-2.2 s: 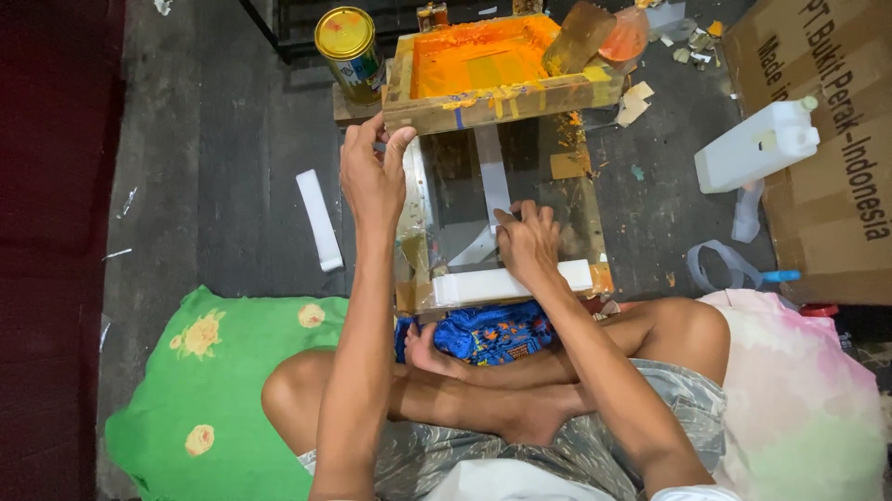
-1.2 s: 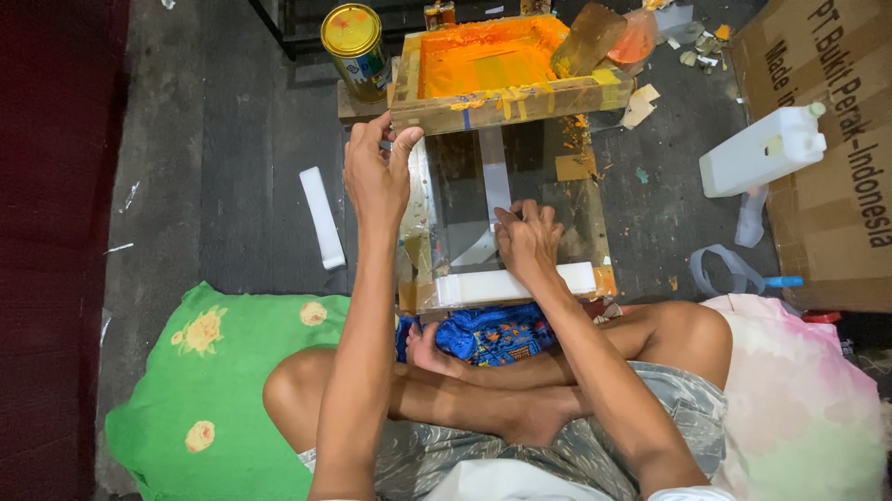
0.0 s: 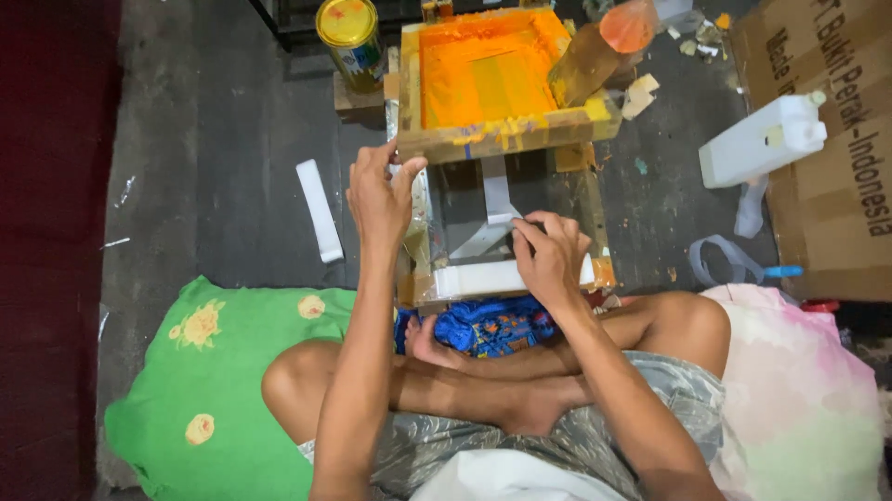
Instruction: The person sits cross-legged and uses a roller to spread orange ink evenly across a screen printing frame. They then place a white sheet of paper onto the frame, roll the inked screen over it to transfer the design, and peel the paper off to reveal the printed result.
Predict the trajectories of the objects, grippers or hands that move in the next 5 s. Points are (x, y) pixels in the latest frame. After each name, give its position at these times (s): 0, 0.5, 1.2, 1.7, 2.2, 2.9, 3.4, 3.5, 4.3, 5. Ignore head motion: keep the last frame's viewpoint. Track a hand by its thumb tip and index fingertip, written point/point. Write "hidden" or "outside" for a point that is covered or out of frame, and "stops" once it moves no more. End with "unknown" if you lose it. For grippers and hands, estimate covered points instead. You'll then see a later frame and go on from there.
wooden screen printing frame with orange ink: (493, 81) (489, 123) (492, 133) stops
brown wooden squeegee: (583, 64) (583, 64) (583, 64) (583, 64) (583, 64) (583, 64) (583, 64) (583, 64) (486, 19) (506, 209)
left hand: (424, 158)/(399, 141) (443, 234)/(424, 212) (457, 261)/(466, 250) (499, 297)/(490, 256) (492, 302)/(490, 259) (484, 308)/(480, 263) (480, 303)/(478, 255) (464, 254)/(457, 220) (441, 126)/(437, 112) (436, 164)/(415, 149)
right hand: (518, 234)/(512, 228) (544, 266)/(539, 257) (581, 257)/(572, 245) (557, 298)/(562, 249) (567, 294)/(561, 249) (561, 301)/(562, 251) (563, 295)/(567, 240) (586, 239)/(606, 203) (510, 101)/(501, 84) (522, 217)/(511, 202)

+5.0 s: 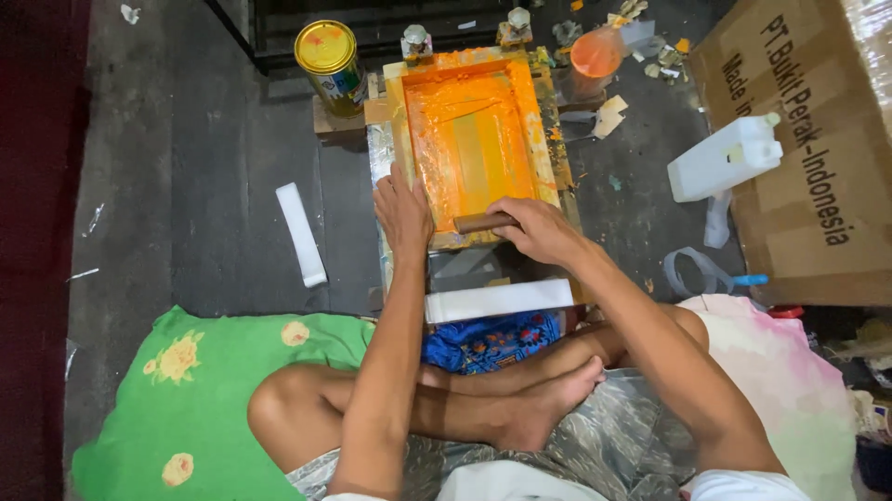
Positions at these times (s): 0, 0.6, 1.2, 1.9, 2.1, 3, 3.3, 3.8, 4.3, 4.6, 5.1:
brown wooden squeegee: (485, 223) (477, 162) (469, 140) (479, 194) (473, 160) (473, 172) (479, 207) (469, 157) (465, 116) (471, 152) (479, 200)
left hand: (415, 180)/(394, 166) (469, 182)/(454, 160) (439, 156)/(444, 142) (461, 211)/(448, 184) (453, 187)/(437, 151) (449, 179)/(442, 172) (451, 222)/(453, 199) (449, 185)/(433, 148) (435, 133)/(442, 115) (438, 167)/(445, 156) (453, 216)/(449, 195)
right hand: (500, 229)/(489, 215) (487, 176)/(485, 150) (489, 140)/(485, 127) (498, 207)/(492, 165) (489, 173)/(488, 121) (495, 174)/(485, 162) (501, 213)/(495, 196) (490, 174)/(493, 128) (484, 116)/(472, 105) (497, 153)/(484, 146) (500, 205)/(495, 181)

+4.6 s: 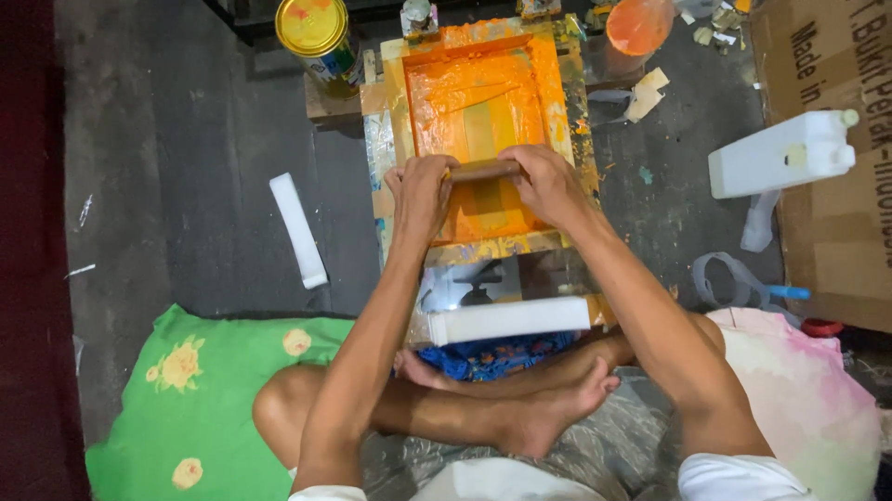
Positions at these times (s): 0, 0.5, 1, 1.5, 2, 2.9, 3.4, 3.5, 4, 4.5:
brown wooden squeegee: (484, 171) (491, 229) (479, 148) (479, 136) (491, 227) (473, 119) (483, 182) (486, 200) (489, 217) (475, 123)
left hand: (446, 180)/(454, 167) (461, 241)/(458, 218) (454, 172)/(434, 128) (443, 144)/(453, 127) (453, 233)/(459, 210) (446, 133)/(445, 102) (449, 186)/(448, 177) (450, 206)/(451, 189) (462, 239)/(449, 198) (443, 141)/(441, 104)
right hand: (515, 170)/(500, 163) (516, 239)/(511, 211) (501, 165)/(507, 109) (505, 136)/(491, 123) (519, 227)/(505, 215) (494, 123)/(492, 100) (512, 184)/(494, 174) (514, 198)/(498, 192) (509, 234)/(509, 183) (496, 132)/(503, 85)

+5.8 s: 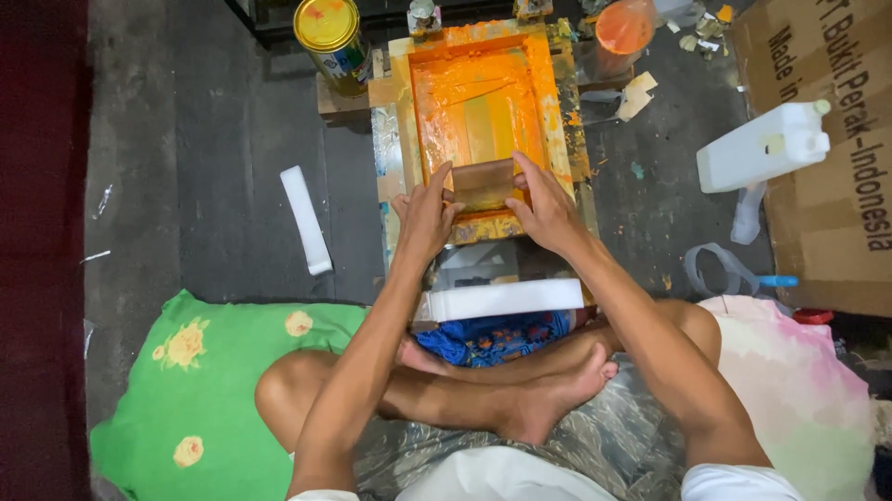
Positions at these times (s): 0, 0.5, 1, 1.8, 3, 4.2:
brown wooden squeegee: (484, 184) (477, 104) (482, 175) (483, 177) (481, 206) (476, 125)
left hand: (458, 205)/(446, 166) (441, 117)/(453, 103) (451, 179)/(452, 174) (459, 197)/(446, 160) (451, 215)/(453, 196) (443, 132)/(450, 118)
right hand: (509, 200)/(513, 154) (502, 107)/(496, 83) (509, 175)/(495, 167) (506, 191)/(508, 142) (509, 208)/(499, 198) (496, 123)/(490, 114)

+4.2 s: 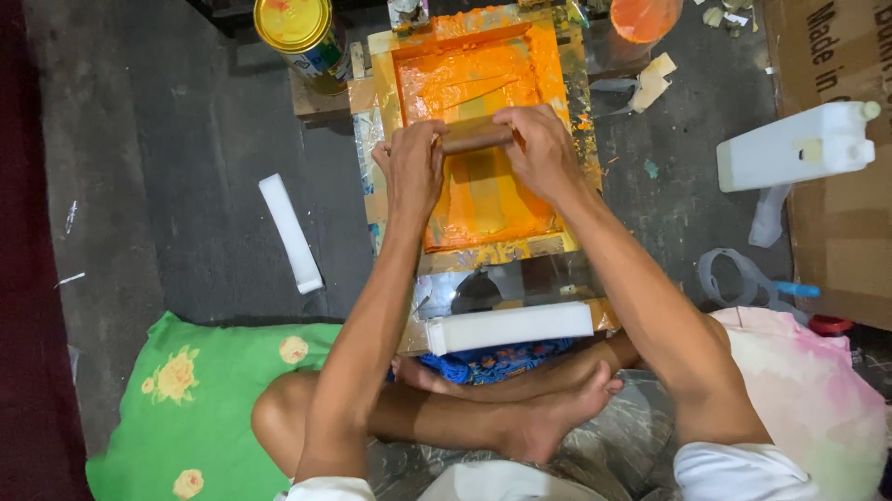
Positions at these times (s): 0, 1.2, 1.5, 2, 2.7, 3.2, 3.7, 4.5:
brown wooden squeegee: (475, 136) (476, 153) (473, 121) (483, 213) (479, 190) (471, 124) (486, 223) (468, 151)
left hand: (437, 145)/(445, 129) (449, 178)/(430, 135) (429, 128)/(448, 117) (447, 219)/(451, 200) (450, 214)/(432, 173) (430, 131)/(447, 124) (446, 225)/(453, 209) (446, 175)/(424, 129)
right hand: (499, 134)/(492, 124) (502, 172)/(506, 109) (503, 123)/(488, 104) (511, 216)/(496, 207) (505, 216)/(507, 158) (502, 124)/(491, 110) (513, 228)/(501, 223) (493, 170)/(499, 111)

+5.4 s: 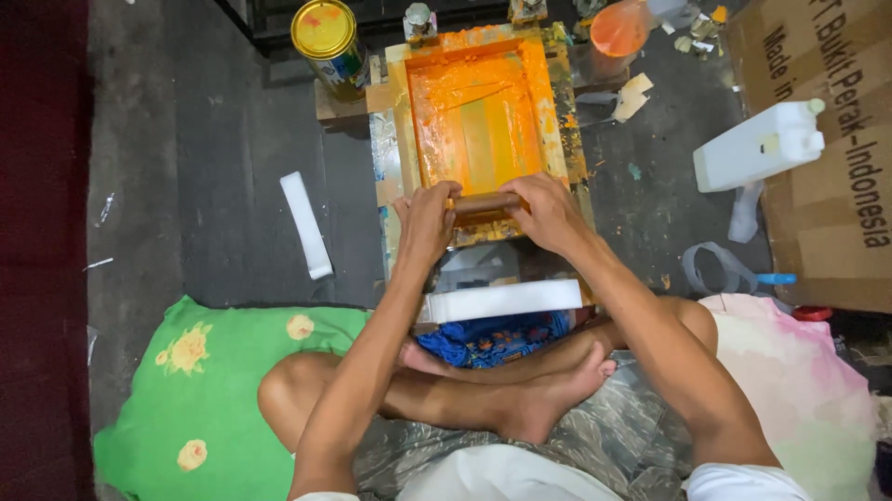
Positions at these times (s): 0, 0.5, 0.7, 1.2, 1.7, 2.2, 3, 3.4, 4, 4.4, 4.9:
brown wooden squeegee: (486, 203) (479, 175) (472, 137) (474, 126) (486, 206) (477, 170) (473, 141) (482, 206) (472, 143) (467, 119) (480, 200)
left hand: (450, 213)/(456, 191) (453, 202)/(442, 160) (443, 164)/(435, 124) (439, 133)/(447, 118) (449, 215)/(455, 193) (451, 196)/(434, 154) (441, 152)/(448, 139) (448, 216)/(454, 194) (444, 171)/(433, 131) (436, 127)/(443, 115) (448, 210)/(452, 195)
right hand: (510, 202)/(500, 198) (502, 190)/(504, 137) (494, 154)/(500, 100) (495, 126)/(485, 114) (509, 210)/(499, 198) (500, 188)/(502, 136) (499, 141)/(484, 133) (514, 208)/(501, 192) (493, 154)/(497, 104) (492, 120)/(483, 108) (512, 203)/(499, 189)

